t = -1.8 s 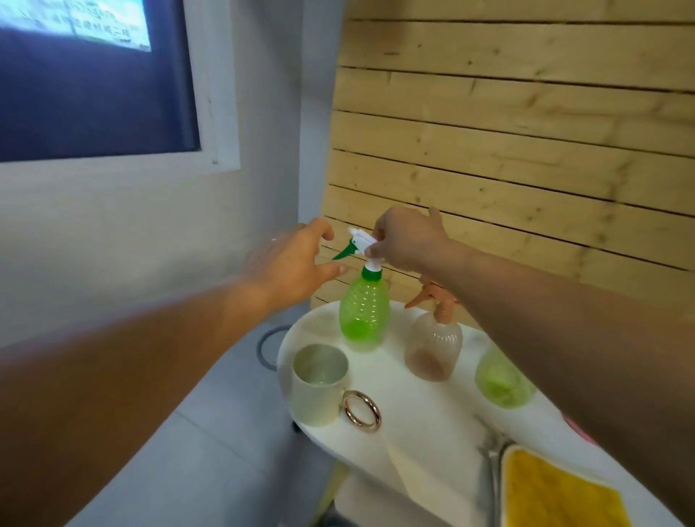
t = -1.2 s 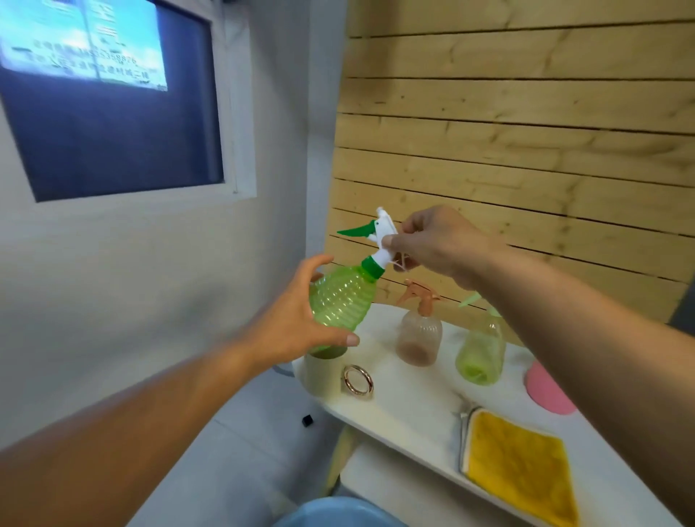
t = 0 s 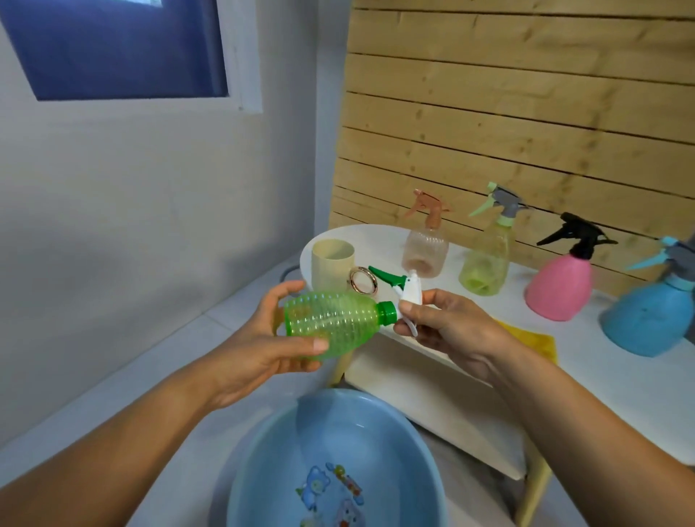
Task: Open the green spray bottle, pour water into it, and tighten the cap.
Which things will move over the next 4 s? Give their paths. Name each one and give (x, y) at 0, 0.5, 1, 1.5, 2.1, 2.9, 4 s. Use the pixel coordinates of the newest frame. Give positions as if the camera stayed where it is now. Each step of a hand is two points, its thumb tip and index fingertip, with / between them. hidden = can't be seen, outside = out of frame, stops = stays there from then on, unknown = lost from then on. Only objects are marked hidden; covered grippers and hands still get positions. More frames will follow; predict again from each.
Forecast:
green ribbed spray bottle: (332, 322) (323, 322) (295, 311) (306, 324) (308, 329) (264, 354) (291, 370)
white and green spray head: (408, 293) (425, 275) (461, 298) (437, 309) (425, 314) (393, 326) (393, 326)
cream mug with ring handle: (332, 266) (332, 266) (332, 266) (332, 266) (332, 266) (318, 343) (365, 454)
left hand: (327, 345)/(312, 288) (299, 294)/(325, 347) (284, 294)/(294, 321) (307, 359)/(312, 324) (307, 362)/(306, 313) (269, 405)/(273, 337) (294, 412)/(296, 358)
right hand: (398, 306)/(406, 303) (418, 286)/(421, 279) (453, 298)/(465, 298) (442, 300)/(454, 299) (354, 266)/(363, 285) (343, 328)/(361, 348) (377, 461)/(374, 459)

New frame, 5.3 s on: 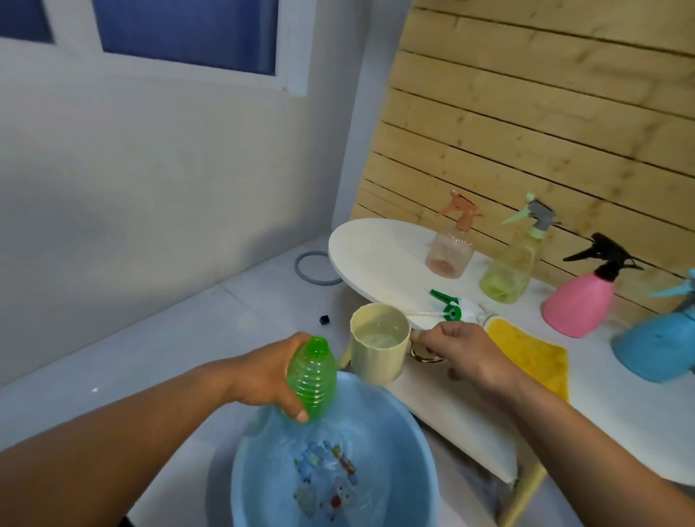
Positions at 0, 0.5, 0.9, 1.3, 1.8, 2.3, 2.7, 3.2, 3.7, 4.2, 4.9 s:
green ribbed spray bottle: (313, 379) (319, 383) (324, 383) (328, 383) (329, 384) (328, 386) (331, 389) (337, 388) (341, 386) (344, 383) (337, 375)
cream mug with ring handle: (380, 343) (374, 332) (371, 336) (376, 338) (379, 333) (383, 327) (383, 324) (383, 322) (383, 319) (382, 308) (392, 320)
left hand: (303, 420)/(319, 353) (311, 421)/(327, 355) (315, 420)/(333, 353) (320, 419)/(338, 353) (320, 419)/(339, 353) (321, 422)/(338, 355) (321, 426)/(340, 359) (328, 424)/(346, 359) (333, 424)/(349, 357) (341, 421)/(353, 353) (330, 410)/(342, 352)
right hand: (409, 329)/(433, 344) (405, 320)/(426, 340) (403, 323)/(424, 340) (406, 323)/(428, 339) (410, 320)/(429, 333) (412, 315)/(432, 327) (410, 313)/(431, 325) (408, 315)/(429, 323) (407, 322)/(429, 326) (407, 313)/(429, 328) (426, 311)/(448, 335)

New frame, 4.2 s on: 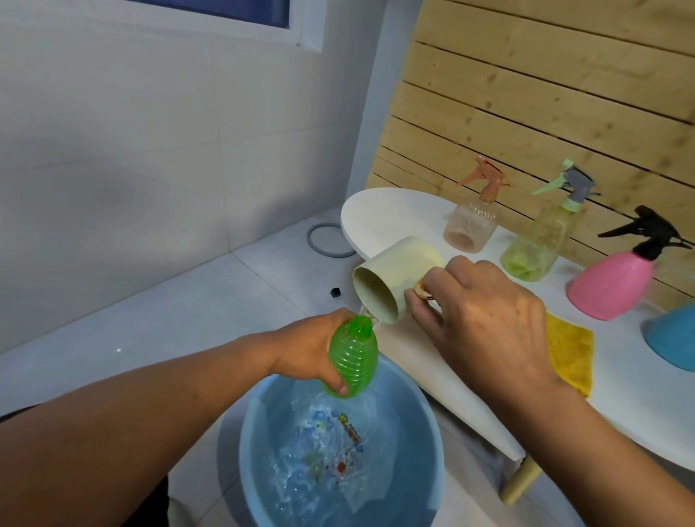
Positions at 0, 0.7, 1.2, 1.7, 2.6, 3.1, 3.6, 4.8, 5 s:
green ribbed spray bottle: (353, 355) (345, 348) (336, 348) (328, 340) (329, 327) (313, 333) (329, 343) (335, 346) (335, 347)
cream mug with ring handle: (395, 279) (406, 293) (387, 354) (366, 386) (347, 404) (365, 368) (383, 302) (374, 293) (376, 291)
left hand: (348, 393)/(363, 325) (338, 382)/(351, 324) (329, 383)/(342, 323) (322, 374)/(339, 313) (326, 359)/(335, 303) (308, 370)/(319, 312) (328, 382)/(335, 321) (335, 384)/(343, 316) (335, 384)/(342, 316)
right hand: (423, 286)/(446, 302) (443, 285)/(466, 311) (409, 337)/(434, 344) (385, 381)/(395, 390) (367, 409)/(367, 418) (388, 366)/(408, 376) (417, 291)/(441, 311) (410, 283)/(429, 299) (412, 282)/(431, 297)

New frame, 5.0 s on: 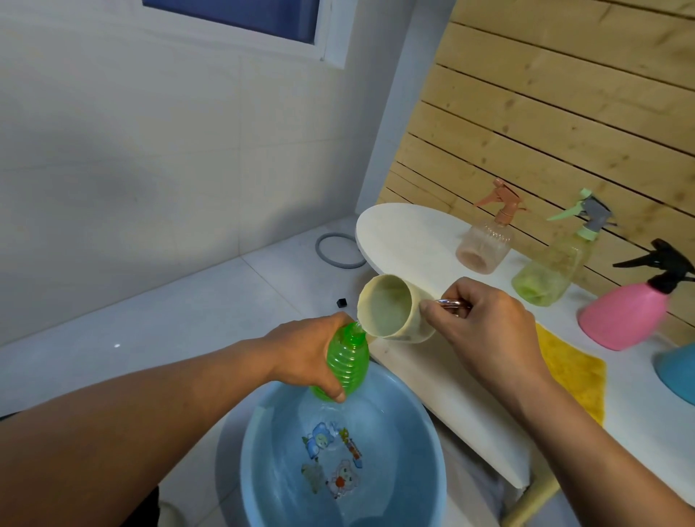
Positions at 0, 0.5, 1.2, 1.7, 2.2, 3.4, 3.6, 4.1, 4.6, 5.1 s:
green ribbed spray bottle: (346, 361) (347, 362) (349, 362) (351, 362) (354, 361) (355, 345) (350, 337) (341, 336) (330, 342) (347, 356)
cream mug with ring handle: (394, 309) (398, 304) (401, 298) (402, 295) (401, 287) (371, 414) (365, 427) (351, 432) (392, 383) (407, 318)
left hand: (345, 398)/(355, 329) (346, 400)/(357, 331) (348, 399)/(359, 334) (349, 399)/(359, 335) (355, 399)/(363, 334) (357, 378)/(362, 320) (352, 372)/(356, 315) (343, 371)/(346, 316) (337, 380)/(337, 320) (350, 396)/(355, 331)
right hand: (431, 302)/(449, 318) (435, 298)/(453, 313) (434, 294)/(454, 307) (433, 296)/(454, 308) (433, 293)/(453, 313) (389, 404)/(393, 411) (385, 423)/(383, 425) (370, 427)/(372, 439) (412, 370)/(441, 384) (441, 304)/(464, 326)

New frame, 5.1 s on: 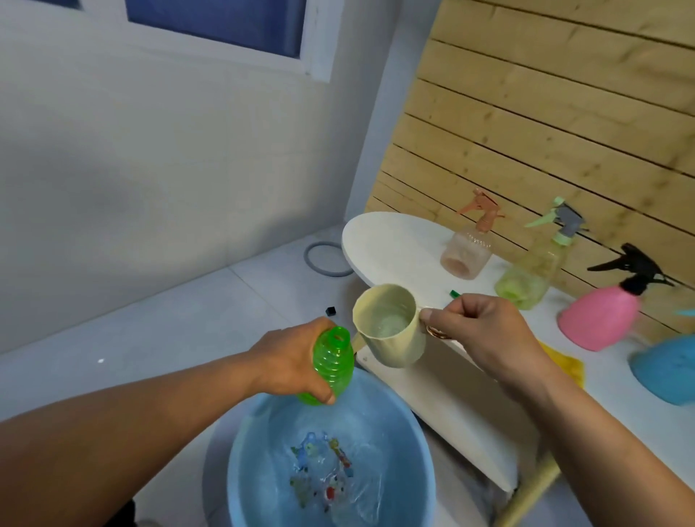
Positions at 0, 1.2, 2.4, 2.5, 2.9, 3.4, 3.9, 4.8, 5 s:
green ribbed spray bottle: (332, 364) (344, 370) (351, 370) (351, 369) (346, 358) (350, 357) (357, 345) (365, 342) (366, 341)
cream mug with ring handle: (390, 325) (399, 311) (408, 302) (411, 306) (421, 325) (419, 292) (388, 230) (373, 241) (373, 241)
left hand: (335, 404)/(341, 338) (348, 409)/(352, 342) (354, 409)/(359, 343) (356, 409)/(360, 342) (356, 395)/(354, 335) (357, 393)/(357, 333) (365, 379)/(364, 317) (375, 375)/(373, 315) (377, 375)/(374, 316)
right hand: (422, 310)/(445, 331) (430, 300)/(450, 316) (438, 295)/(460, 309) (443, 294)/(464, 313) (442, 323)/(460, 330) (448, 309)/(461, 321) (420, 223)/(422, 243) (417, 234)/(429, 252) (465, 266)/(488, 282)

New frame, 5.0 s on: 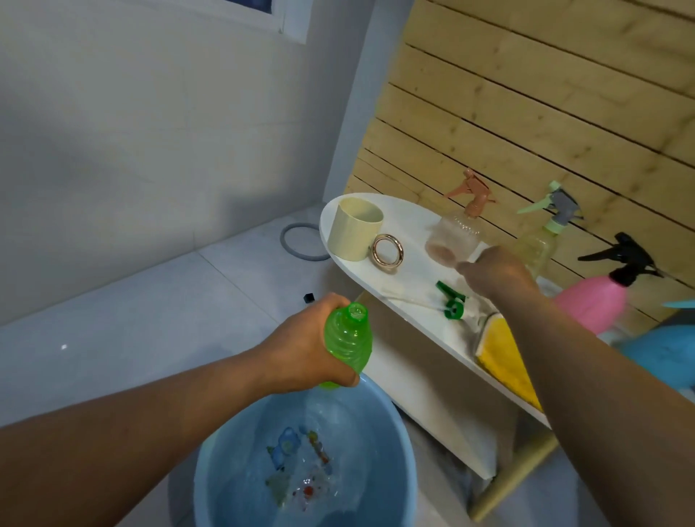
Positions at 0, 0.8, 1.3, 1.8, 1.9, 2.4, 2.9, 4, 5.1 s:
green ribbed spray bottle: (347, 342) (352, 344) (348, 351) (353, 354) (355, 356) (354, 367) (359, 358) (462, 281) (463, 285)
white and green spray head: (464, 305) (454, 286) (466, 204) (369, 308) (368, 307) (378, 329) (398, 302) (539, 206) (539, 216)
left hand: (359, 380)/(356, 313) (361, 382)/(357, 313) (364, 389)/(353, 318) (370, 390)/(365, 316) (372, 393)/(367, 321) (369, 409)/(367, 343) (371, 392)/(373, 335) (504, 300)/(459, 255) (476, 314)/(460, 251)
right hand: (454, 255)/(477, 272) (443, 273)/(459, 289) (447, 193)/(451, 207) (363, 305)/(361, 293) (362, 310)/(359, 292) (374, 342)/(364, 312) (364, 324)/(385, 297) (474, 252)/(475, 244) (478, 256)/(476, 247)

